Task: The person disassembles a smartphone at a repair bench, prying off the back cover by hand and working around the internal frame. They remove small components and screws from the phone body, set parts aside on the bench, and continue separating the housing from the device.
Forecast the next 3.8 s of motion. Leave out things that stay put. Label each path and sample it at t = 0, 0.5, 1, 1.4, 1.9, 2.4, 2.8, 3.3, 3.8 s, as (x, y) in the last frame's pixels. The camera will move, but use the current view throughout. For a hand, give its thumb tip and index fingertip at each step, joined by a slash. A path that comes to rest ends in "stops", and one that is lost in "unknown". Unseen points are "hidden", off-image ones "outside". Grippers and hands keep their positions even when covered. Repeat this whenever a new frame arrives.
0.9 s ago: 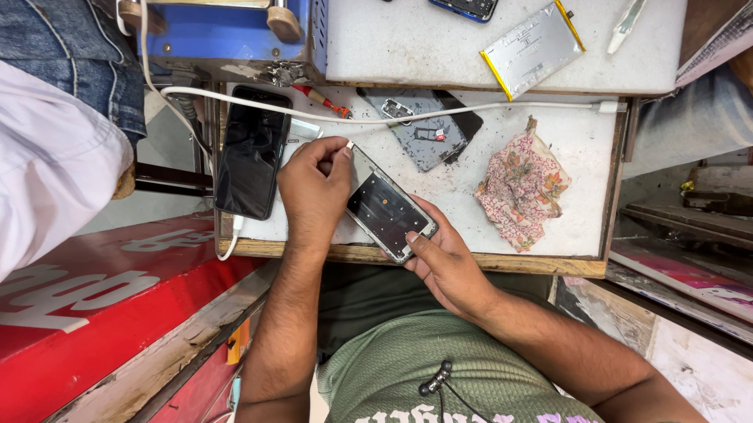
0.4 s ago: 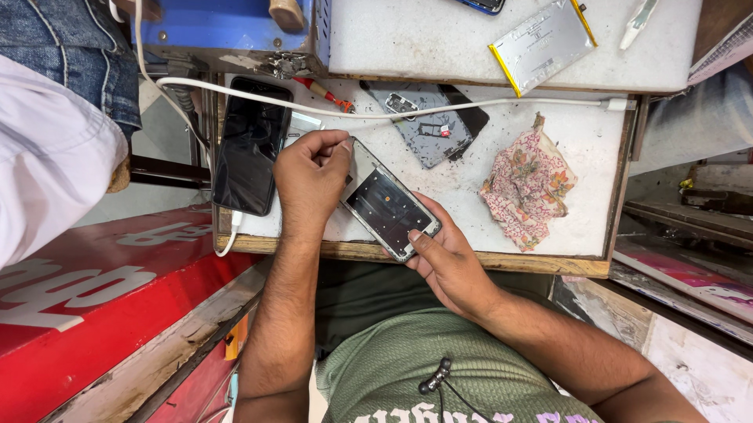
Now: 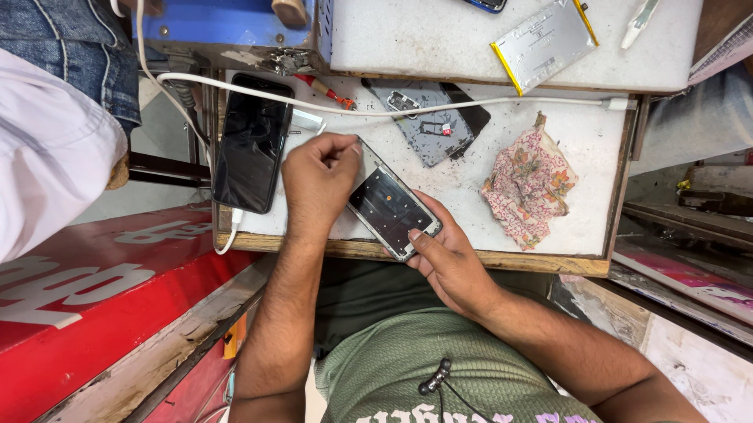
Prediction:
gray and black smartphone frame: (386, 201) (383, 200) (381, 199) (380, 201) (380, 199) (379, 199) (379, 188) (395, 198) (402, 202)
left hand: (357, 148)/(355, 140) (369, 160)/(368, 152) (354, 153)/(355, 145) (353, 158)/(354, 150) (355, 158)/(355, 149) (364, 160)/(364, 154) (309, 171)/(299, 150) (363, 194)/(365, 186) (402, 191)/(396, 186)
right hand: (413, 232)/(409, 194) (411, 233)/(406, 196) (410, 229)/(406, 193) (408, 233)/(404, 197) (408, 231)/(404, 195) (410, 231)/(404, 196) (423, 226)/(414, 192) (432, 220)/(427, 188) (423, 192)/(426, 181)

